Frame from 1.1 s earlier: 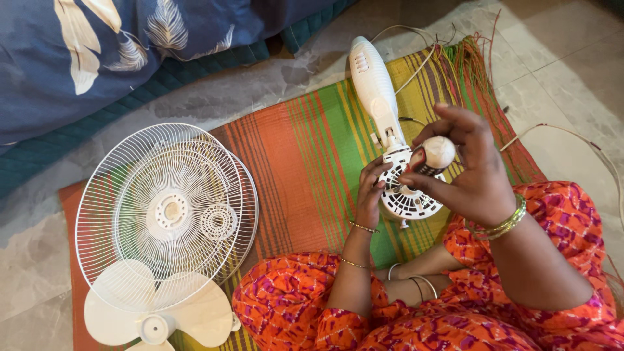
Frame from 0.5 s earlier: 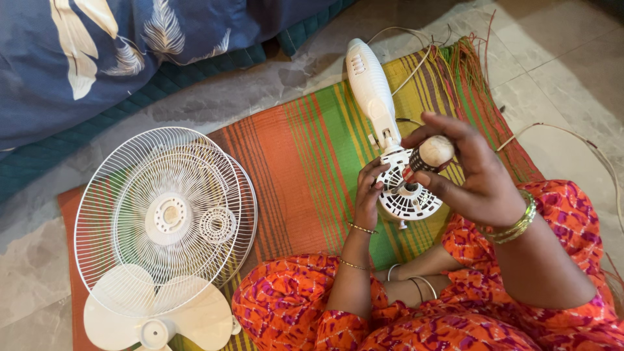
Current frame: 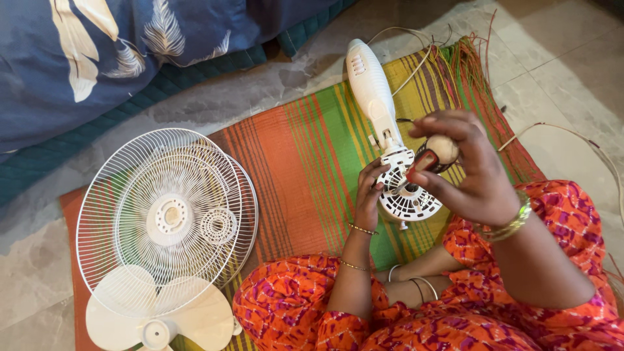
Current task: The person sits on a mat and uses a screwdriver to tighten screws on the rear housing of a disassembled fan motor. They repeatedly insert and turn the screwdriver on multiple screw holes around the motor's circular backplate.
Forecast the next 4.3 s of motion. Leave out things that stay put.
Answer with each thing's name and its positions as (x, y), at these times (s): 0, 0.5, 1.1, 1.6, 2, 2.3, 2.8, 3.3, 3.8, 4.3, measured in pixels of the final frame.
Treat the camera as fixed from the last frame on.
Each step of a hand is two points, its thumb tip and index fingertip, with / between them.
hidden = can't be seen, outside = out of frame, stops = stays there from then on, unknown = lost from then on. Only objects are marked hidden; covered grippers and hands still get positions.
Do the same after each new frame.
red-handled screwdriver with white cap: (427, 161) (428, 170) (425, 171) (425, 156) (434, 161) (418, 172) (425, 180) (417, 174) (399, 176) (449, 213)
left hand: (379, 183)/(388, 166) (380, 183)/(388, 166) (379, 183)/(388, 166) (380, 182)/(388, 166) (380, 182)/(389, 166) (380, 182)/(389, 166) (380, 183)/(387, 166) (379, 185)/(384, 171) (374, 181)/(378, 165) (367, 185)/(351, 161)
right hand: (415, 175)/(430, 133) (420, 196)/(426, 132) (434, 189)/(423, 157) (421, 173)/(429, 128) (409, 157)/(437, 134) (427, 185)/(422, 164) (427, 204)/(419, 183) (428, 201)/(421, 194) (374, 181)/(379, 180) (441, 211)/(429, 209)

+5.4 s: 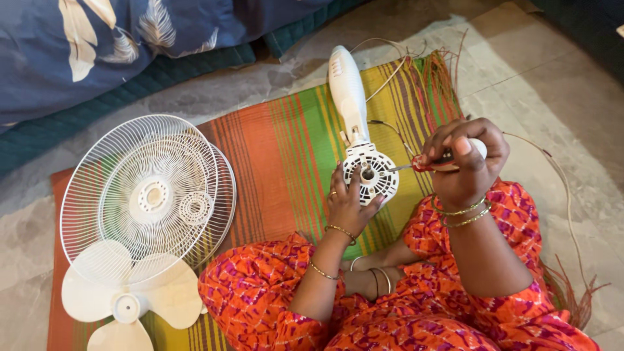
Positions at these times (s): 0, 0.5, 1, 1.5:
red-handled screwdriver with white cap: (437, 162) (423, 154) (411, 153) (402, 129)
right hand: (465, 144)/(452, 149) (452, 126)/(444, 138) (427, 153)/(418, 158) (412, 93)/(417, 86)

